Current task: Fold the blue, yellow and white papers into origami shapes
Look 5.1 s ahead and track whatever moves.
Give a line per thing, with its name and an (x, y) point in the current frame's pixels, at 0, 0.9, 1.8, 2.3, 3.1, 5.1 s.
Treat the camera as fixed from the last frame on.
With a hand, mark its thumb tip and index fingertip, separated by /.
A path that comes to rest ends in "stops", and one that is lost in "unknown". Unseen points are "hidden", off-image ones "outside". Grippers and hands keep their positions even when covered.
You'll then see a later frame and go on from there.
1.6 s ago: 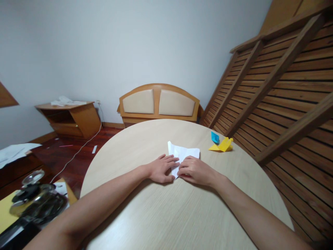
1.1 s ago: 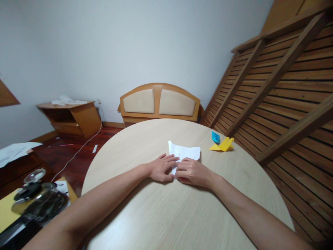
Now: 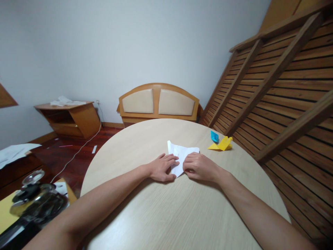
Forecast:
white folded paper: (180, 158) (180, 158) (180, 158) (181, 158) (183, 159) (190, 162)
left hand: (175, 180)/(180, 164) (177, 182)/(181, 164) (177, 181)/(183, 165) (177, 181)/(182, 164) (178, 182)/(177, 178) (179, 175)/(182, 172)
right hand: (186, 170)/(186, 173) (187, 174)/(183, 177) (182, 167)/(180, 167) (189, 171)/(182, 168) (191, 169)/(189, 173) (196, 177)/(196, 177)

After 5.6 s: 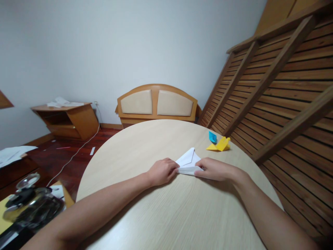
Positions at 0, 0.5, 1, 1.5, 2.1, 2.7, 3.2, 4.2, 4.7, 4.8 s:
white folded paper: (189, 163) (189, 163) (187, 162) (183, 165) (170, 154) (170, 155) stops
left hand: (178, 170)/(180, 171) (176, 170)/(177, 167) (175, 174)/(180, 173) (176, 182)/(185, 182) (175, 171)/(180, 168) (172, 167)/(175, 159) (170, 165)/(174, 158) (173, 173)/(174, 158) (173, 170)/(171, 157) (173, 172)/(173, 159)
right hand: (195, 174)/(201, 178) (194, 166)/(203, 171) (193, 163)/(200, 167) (191, 154)/(190, 152) (179, 171)/(176, 158) (180, 177)/(174, 160) (180, 182)/(172, 167) (178, 177)/(172, 163) (178, 176)/(171, 164) (179, 178)/(171, 167)

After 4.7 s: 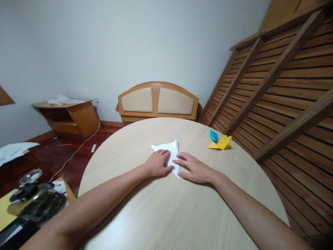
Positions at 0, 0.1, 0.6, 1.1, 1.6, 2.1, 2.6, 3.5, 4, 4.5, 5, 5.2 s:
white folded paper: (172, 154) (173, 154) (174, 157) (175, 159) (176, 159) (176, 158) (177, 157) (178, 158) (177, 157) (177, 157) (174, 158) (173, 158)
left hand: (174, 168)/(171, 155) (174, 169)/(173, 157) (173, 182)/(177, 160) (174, 184)/(177, 158) (176, 186)/(177, 159) (178, 187)/(178, 159) (180, 184)/(181, 162) (181, 184)/(180, 162) unknown
right hand: (179, 174)/(172, 162) (180, 176)/(172, 165) (177, 176)/(172, 169) (176, 177)/(175, 156) (175, 175)/(176, 155) unknown

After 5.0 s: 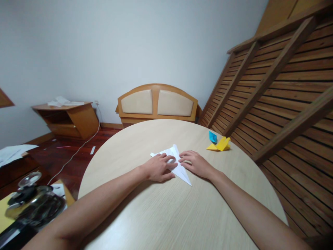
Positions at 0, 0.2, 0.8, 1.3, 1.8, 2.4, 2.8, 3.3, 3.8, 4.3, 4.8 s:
white folded paper: (173, 160) (173, 160) (172, 162) (171, 165) (168, 172) (171, 160) (166, 159) (146, 156) (143, 156) (141, 158) (141, 159)
left hand: (175, 177)/(179, 165) (176, 174)/(176, 166) (173, 163)/(168, 163) (170, 161)/(166, 162) (173, 171)/(166, 166) (172, 162)/(169, 162) (170, 160)/(170, 162) (170, 158)/(172, 159) (172, 159)/(171, 161) stops
right hand: (181, 163)/(178, 163) (179, 169)/(177, 169) (181, 167)/(182, 169) (181, 165)/(184, 169) (182, 164)/(186, 165) (179, 162)/(180, 165) (178, 162)/(178, 163) (179, 159)/(177, 158) (177, 159)/(178, 160) stops

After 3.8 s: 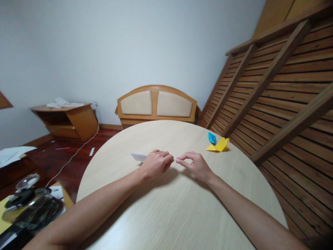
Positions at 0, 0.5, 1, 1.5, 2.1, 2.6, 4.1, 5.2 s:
white folded paper: (143, 158) (140, 160) (140, 160) (140, 163) (140, 163) (169, 163) (164, 155) (178, 160)
left hand: (171, 160)/(170, 162) (172, 161)/(172, 163) (173, 162)/(171, 164) (174, 162)/(171, 164) (171, 163)/(170, 165) (166, 163)/(164, 163) (175, 172)/(172, 160) (176, 173)/(178, 164)
right hand: (176, 160)/(177, 162) (176, 160)/(177, 163) (177, 161)/(179, 164) (177, 162)/(178, 163) (176, 163)/(176, 164) (181, 164)/(180, 165) (175, 170)/(173, 162) (180, 174)/(176, 175)

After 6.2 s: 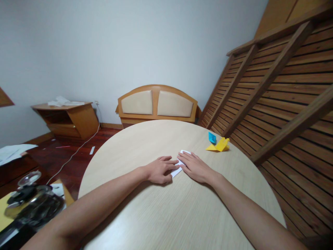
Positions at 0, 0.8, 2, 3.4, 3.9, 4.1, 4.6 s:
left hand: (171, 179)/(181, 167) (173, 177)/(180, 173) (171, 171)/(173, 169) (171, 165)/(170, 167) (165, 163)/(164, 165) (165, 163)/(164, 165) (161, 162)/(161, 164)
right hand: (181, 165)/(177, 157) (181, 163)/(180, 153) (179, 165)/(178, 155) (179, 165)/(177, 167) (178, 163)/(179, 166) stops

